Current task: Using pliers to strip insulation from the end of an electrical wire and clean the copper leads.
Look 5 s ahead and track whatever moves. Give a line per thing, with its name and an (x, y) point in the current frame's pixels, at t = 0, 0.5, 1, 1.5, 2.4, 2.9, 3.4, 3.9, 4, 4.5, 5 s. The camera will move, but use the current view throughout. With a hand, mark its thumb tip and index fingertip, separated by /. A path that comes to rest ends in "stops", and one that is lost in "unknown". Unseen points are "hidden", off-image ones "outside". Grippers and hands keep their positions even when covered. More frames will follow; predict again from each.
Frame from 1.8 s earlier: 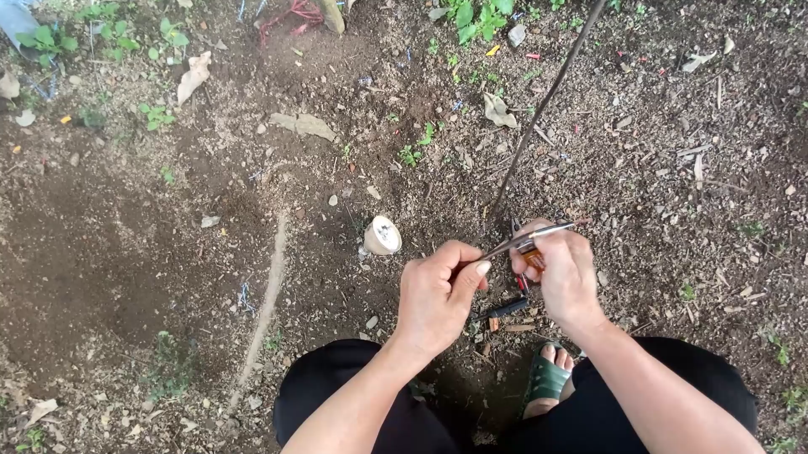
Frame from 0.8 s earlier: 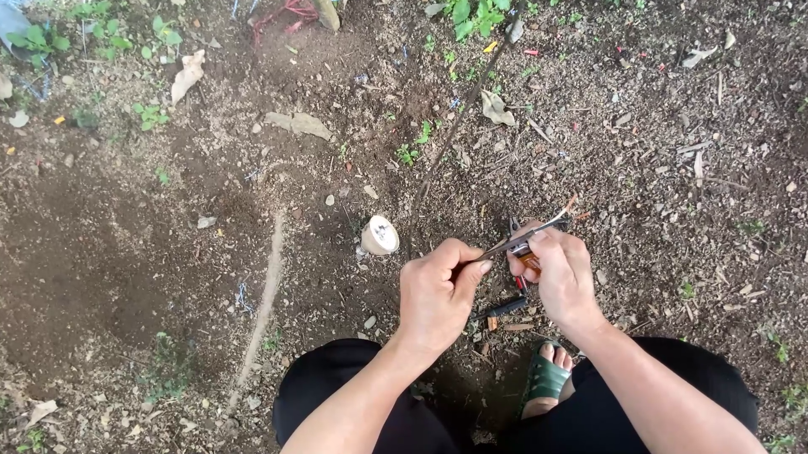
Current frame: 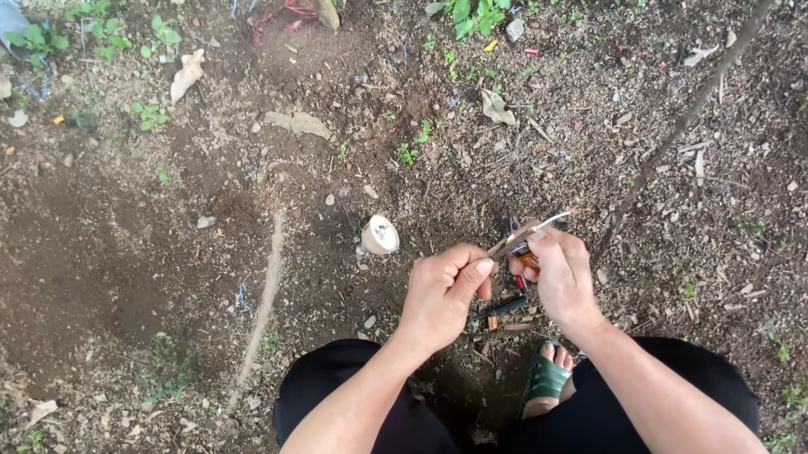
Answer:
dark electrical wire: (496, 250) (496, 251) (496, 250) (492, 251) (489, 244) (446, 229) (427, 247) (425, 240) (407, 222) (435, 221) (395, 236)
orange lighter: (529, 260) (530, 264) (540, 255) (523, 264) (530, 242) (476, 256) stops
red and black pliers: (520, 279) (520, 279) (520, 279) (520, 279) (520, 279) (520, 279) (495, 242) (490, 244) (487, 238) (742, 223) (690, 284)
left hand: (489, 261)/(498, 276) (488, 261)/(497, 276) (485, 260)/(492, 280) (484, 260)/(488, 271) (475, 260)/(481, 264) (437, 242)/(439, 246) (416, 257)/(421, 259) (401, 243)/(413, 244) (391, 229)/(402, 225) (423, 205)/(418, 196) (435, 248)/(435, 243)
right hand: (531, 233)/(505, 258) (534, 234)/(509, 260) (552, 224)/(520, 252) (528, 234)/(505, 261) (544, 210)/(509, 235) (480, 258)/(486, 251) (514, 281)/(528, 275) (520, 271)/(529, 265) (529, 262)/(535, 260) (672, 329)/(686, 324) (671, 393)/(675, 332)

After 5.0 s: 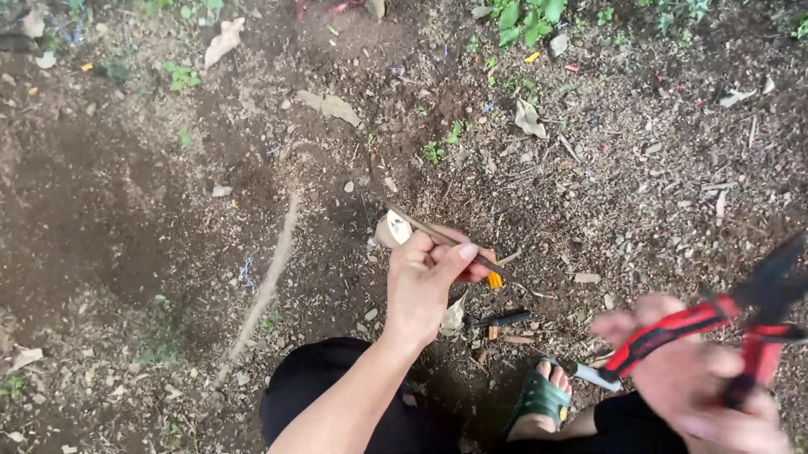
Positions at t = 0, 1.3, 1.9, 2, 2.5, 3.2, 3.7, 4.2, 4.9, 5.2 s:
dark electrical wire: (429, 231) (429, 251) (430, 250) (429, 249) (426, 255) (434, 252) (442, 244) (443, 259) stops
red and black pliers: (739, 318) (590, 300) (602, 314) (598, 318) (585, 319) (607, 317) (625, 321) (630, 313) (617, 308) (621, 310)
left hand: (469, 248)/(469, 243) (470, 259)/(469, 259) (467, 257)/(465, 258) (468, 258)/(466, 257) (474, 265)/(472, 265) (473, 259)/(471, 260) (483, 263)/(491, 257) (492, 273)/(494, 271) stops
right hand: (694, 426)/(715, 365) (591, 336)/(569, 295) (586, 330)/(571, 319) (592, 329)/(572, 320) (581, 328)/(569, 311) (572, 368)/(565, 320) (590, 336)/(575, 315) (592, 337)/(574, 303) (573, 368)/(566, 325) (572, 356)/(564, 325)

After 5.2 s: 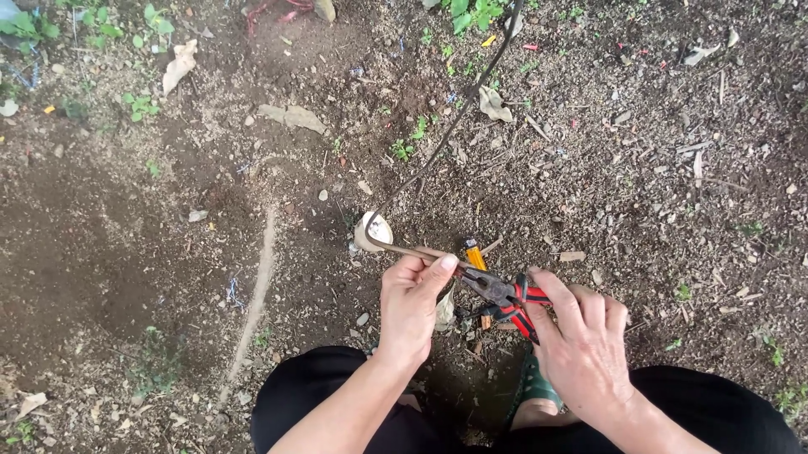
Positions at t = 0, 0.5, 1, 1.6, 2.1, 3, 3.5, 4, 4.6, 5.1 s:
dark electrical wire: (404, 251) (405, 251) (407, 252) (403, 251) (403, 249) (403, 262) (405, 256) (407, 256) (407, 268) (435, 352)
left hand: (453, 262)/(455, 259) (453, 259)/(458, 260) (455, 262)/(458, 264) (444, 260)/(449, 255) (447, 258)/(452, 251) (446, 268)/(447, 259) (445, 263)/(451, 259) (447, 264)/(452, 262) (463, 267)/(465, 261) (488, 279)/(486, 279)
right hand: (550, 336)/(538, 306) (541, 322)/(530, 305) (545, 320)/(532, 311) (545, 329)/(536, 313) (553, 318)/(538, 310) (534, 314)/(534, 302) (540, 320)/(533, 310) (538, 316)/(535, 299) (529, 337)/(525, 329) (505, 341)/(487, 314)

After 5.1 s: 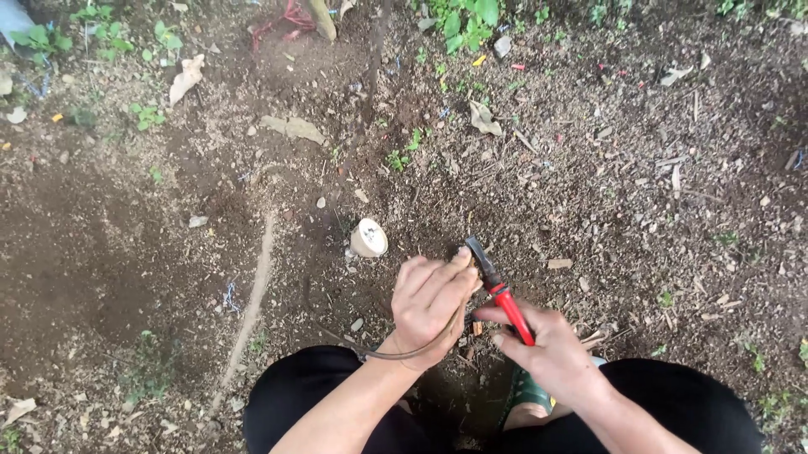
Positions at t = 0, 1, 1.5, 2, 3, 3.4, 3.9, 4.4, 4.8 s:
dark electrical wire: (427, 344) (384, 246) (381, 249) (384, 260) (390, 263) stops
red and black pliers: (499, 291) (515, 297) (513, 296) (500, 293) (498, 299) (495, 296) (492, 302) (493, 307) (504, 297)
left hand: (477, 275)/(475, 276) (416, 245)/(428, 240) (420, 248)/(431, 243) (421, 263)/(430, 259) (420, 265)/(430, 265) (415, 264)/(425, 264) (413, 264)/(422, 270) (433, 268)/(437, 269) (440, 271)/(444, 267)
right hand: (494, 338)/(477, 313) (525, 303)/(528, 302) (514, 299)/(525, 299) (507, 301)/(513, 301) (520, 301)/(521, 307) (512, 301)/(518, 305) (510, 307)/(517, 307) (515, 328)/(508, 315) (511, 337)/(516, 300)

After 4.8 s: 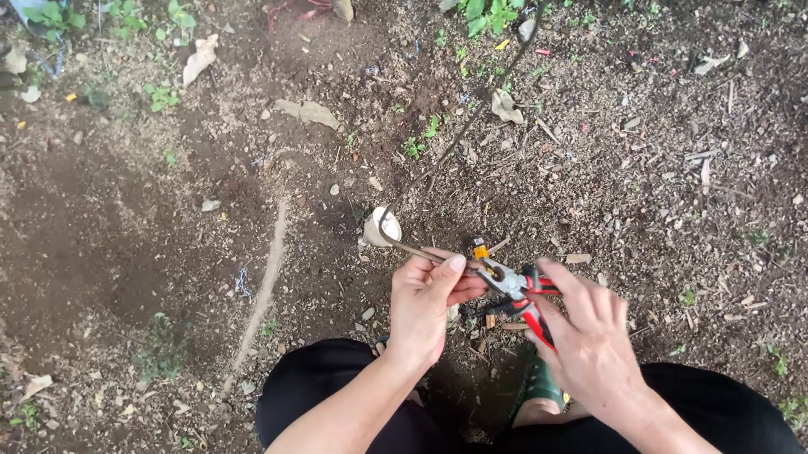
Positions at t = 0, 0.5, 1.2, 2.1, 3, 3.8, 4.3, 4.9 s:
dark electrical wire: (412, 251) (419, 256) (426, 246) (401, 247) (468, 246) (546, 218) (494, 214) (477, 251)
red and black pliers: (524, 291) (522, 300) (531, 294) (527, 316) (544, 292) (532, 248) (544, 254) (576, 272)
left hand: (460, 262)/(464, 258) (460, 265)/(463, 267) (486, 277)/(466, 281) (504, 331)/(492, 296) (521, 302)/(496, 290) (527, 243)/(498, 262) (518, 247)/(500, 238) (481, 260)/(488, 247)
right hand: (531, 333)/(537, 294) (553, 316)/(544, 307) (562, 327)/(543, 300) (539, 332)/(562, 303) (582, 287)/(576, 271) (552, 265)/(555, 242) (557, 279)/(580, 274) (563, 310)/(568, 292)

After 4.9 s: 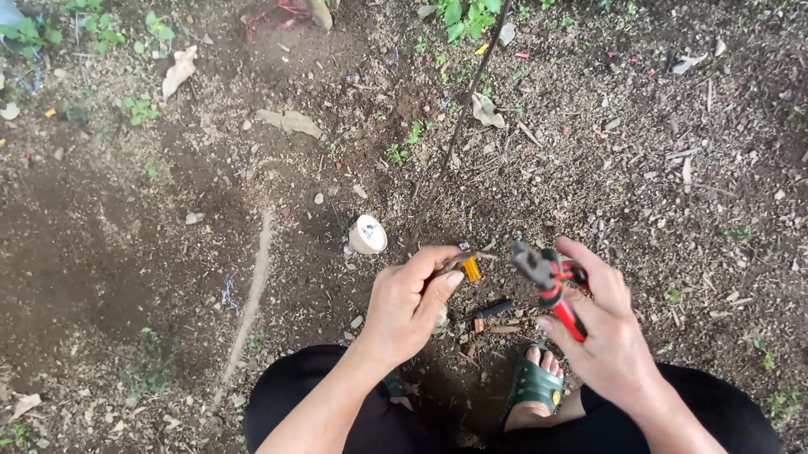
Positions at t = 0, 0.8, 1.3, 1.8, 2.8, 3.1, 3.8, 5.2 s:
dark electrical wire: (451, 264) (444, 273) (440, 290) (434, 289) (438, 300) (443, 299) (445, 295) (448, 290)
red and black pliers: (552, 280) (553, 303) (512, 302) (508, 309) stops
left hand: (454, 273)/(462, 258) (442, 287)/(452, 263) (444, 297)/(467, 286) (443, 296)/(465, 290) (447, 302)/(462, 295) (463, 307)/(470, 299) (455, 303)/(468, 304) (455, 300)/(467, 305)
right hand: (540, 319)/(545, 301) (550, 305)/(569, 298) (545, 311)/(527, 298) (548, 311)/(535, 305) (535, 311)/(528, 316) (537, 306)/(531, 314) (544, 312)/(530, 316) (543, 305)/(539, 320)

